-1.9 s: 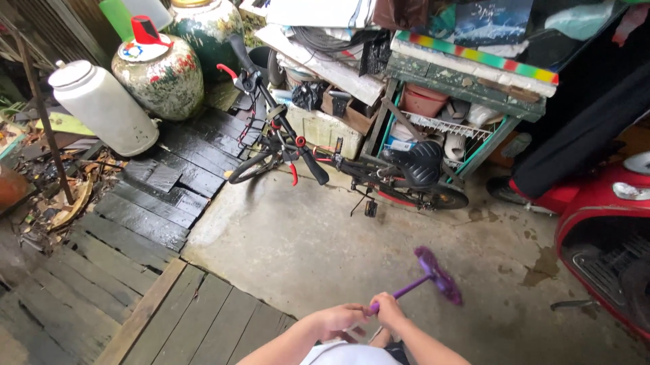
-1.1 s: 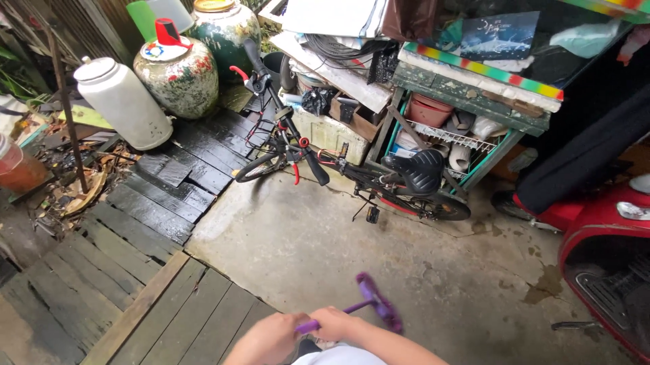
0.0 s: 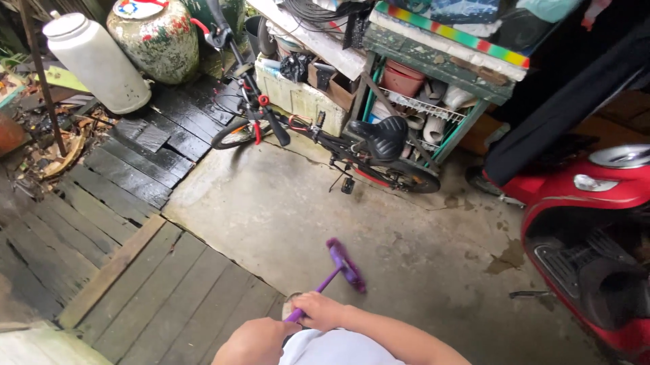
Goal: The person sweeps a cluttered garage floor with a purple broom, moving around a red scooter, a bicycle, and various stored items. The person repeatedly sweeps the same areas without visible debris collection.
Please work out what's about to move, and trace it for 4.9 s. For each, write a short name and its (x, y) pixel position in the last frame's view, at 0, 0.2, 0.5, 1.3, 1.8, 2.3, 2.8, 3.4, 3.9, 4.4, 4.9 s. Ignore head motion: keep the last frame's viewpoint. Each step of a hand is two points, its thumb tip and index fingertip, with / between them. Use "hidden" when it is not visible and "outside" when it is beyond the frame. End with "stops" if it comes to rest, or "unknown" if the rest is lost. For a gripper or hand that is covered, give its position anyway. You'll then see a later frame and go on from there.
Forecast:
purple broom: (328, 281) (366, 283) (423, 277) (391, 330) (442, 283) (410, 311) (442, 279) (404, 307) (395, 307) (460, 294) (486, 310)
left hand: (272, 345)/(296, 336) (311, 348)/(330, 336) (384, 338)/(395, 323) outside (404, 344)/(409, 333) outside (405, 352)/(417, 345) outside outside (426, 353)/(421, 352) outside
right hand: (300, 319)/(295, 315) (330, 319)/(331, 314) (393, 311)/(385, 301) outside (408, 313)/(401, 308) (363, 344)/(357, 343) (406, 319)/(402, 308) (351, 355)/(357, 350) (340, 341)/(343, 339) (417, 325)/(414, 311) (433, 356)/(437, 353)

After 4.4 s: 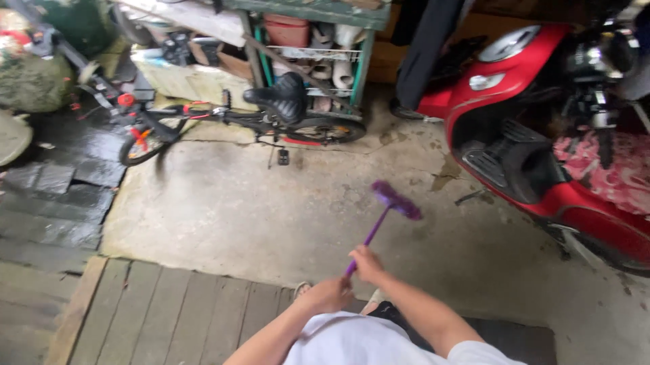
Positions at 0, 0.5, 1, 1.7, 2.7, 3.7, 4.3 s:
purple broom: (377, 227) (400, 233) (445, 203) (447, 171) (411, 108) (468, 127) (521, 197)
left hand: (348, 294)/(348, 294) (380, 318)/(376, 323) (456, 275)/(451, 275) (459, 243)/(459, 243) (415, 170)/(416, 172) (496, 188)/(491, 191) (573, 256)/(569, 262)
right hand: (354, 268)/(348, 256) (369, 290)/(372, 286) (418, 256)/(419, 249) (430, 218)/(431, 209) (399, 166)/(400, 161) (467, 172)/(455, 165) (488, 246)/(483, 248)

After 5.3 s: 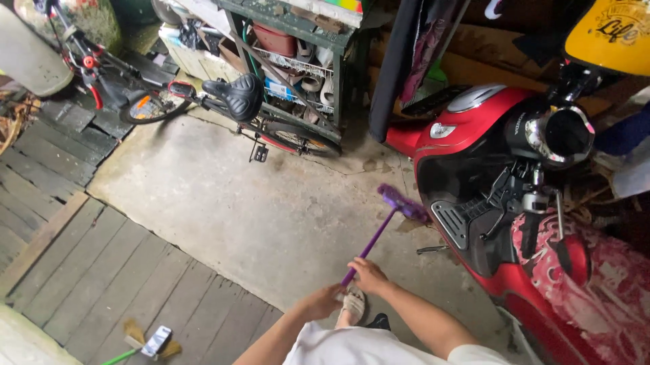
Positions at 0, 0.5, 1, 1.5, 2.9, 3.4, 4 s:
purple broom: (379, 232) (303, 302) (341, 279) (307, 317) outside outside outside
left hand: (338, 303)/(347, 290) outside (283, 362)/(291, 354) outside outside outside outside
right hand: (352, 278)/(348, 265) (265, 344)/(267, 340) (312, 316)/(313, 308) (258, 352)/(258, 349) outside outside outside

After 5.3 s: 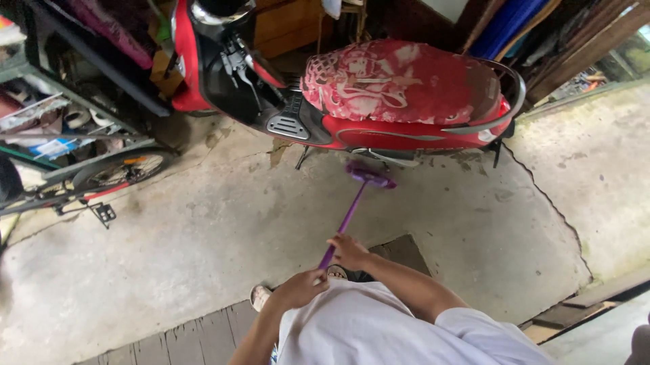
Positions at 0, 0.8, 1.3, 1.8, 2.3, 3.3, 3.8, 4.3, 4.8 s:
purple broom: (351, 209) (341, 215) (332, 207) (305, 223) (380, 198) (435, 197) (468, 191) (447, 205) (483, 190)
left hand: (331, 283)/(333, 280) (298, 290)/(300, 296) (277, 280)/(275, 285) (241, 275)/(245, 289) (337, 251)/(341, 254) (410, 255)/(409, 258) (454, 244)/(450, 248) (421, 255)/(420, 267) (479, 248)/(474, 252)
right hand: (329, 258)/(328, 245) (312, 260)/(312, 262) (298, 253)/(300, 254) (274, 258)/(278, 259) (353, 229)/(350, 229) (398, 236)/(398, 238) (430, 225)/(423, 222) (403, 238)/(402, 242) (445, 229)/(434, 216)

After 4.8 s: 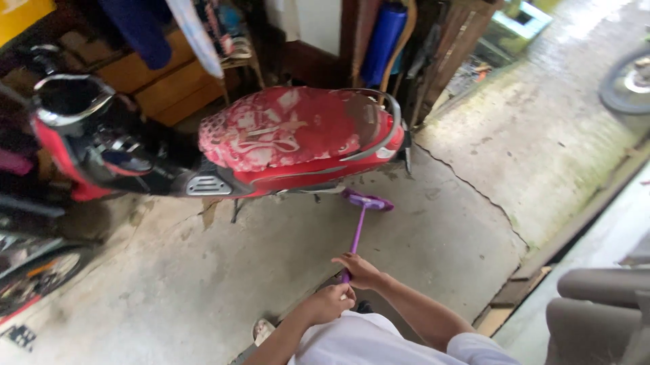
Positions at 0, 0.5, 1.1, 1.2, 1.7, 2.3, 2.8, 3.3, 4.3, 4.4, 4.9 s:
purple broom: (359, 230) (366, 241) (362, 241) (355, 246) (361, 217) (333, 226) (395, 195) (437, 201) (462, 192) (461, 193) (438, 212)
left hand: (351, 301)/(351, 304) (359, 323)/(359, 320) (338, 319)/(331, 317) (319, 320)/(312, 322) (317, 283)/(325, 278) (273, 283)/(272, 290) (365, 251)/(370, 252) (433, 252)/(425, 256) (441, 234)/(449, 233) (440, 237)/(447, 233) (397, 243)/(396, 247)
right hand: (344, 272)/(331, 262) (346, 285)/(339, 271) (327, 284)/(325, 287) (317, 289)/(313, 289) (326, 265)/(322, 259) (289, 269)/(289, 270) (367, 238)/(364, 235) (408, 246)/(406, 244) (422, 226)/(423, 225) (419, 229)/(421, 226) (385, 241)/(389, 242)

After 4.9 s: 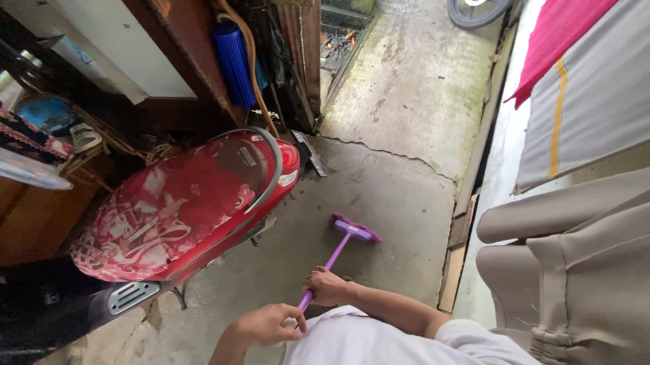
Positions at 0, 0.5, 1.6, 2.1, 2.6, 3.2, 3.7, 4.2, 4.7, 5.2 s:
purple broom: (337, 252) (372, 215) (408, 227) (374, 251) (416, 245) (354, 242) (396, 234) (349, 218) (368, 198) (416, 158)
left hand: (298, 334)/(301, 335) (349, 290)/(360, 277) (372, 286)/(385, 278) (308, 302)/(322, 287) (353, 281)/(366, 276) (303, 275)/(310, 262) (328, 249)/(334, 253) (292, 229)/(304, 227) (310, 216)/(322, 214) (365, 170)/(374, 171)
right hand: (308, 298)/(312, 297) (354, 263)/(352, 253) (374, 265)/(372, 258) (326, 284)/(323, 282) (365, 269)/(368, 268) (311, 268)/(307, 267) (345, 253)/(345, 250) (308, 239)/(307, 239) (328, 222)/(327, 220) (372, 190)/(370, 190)

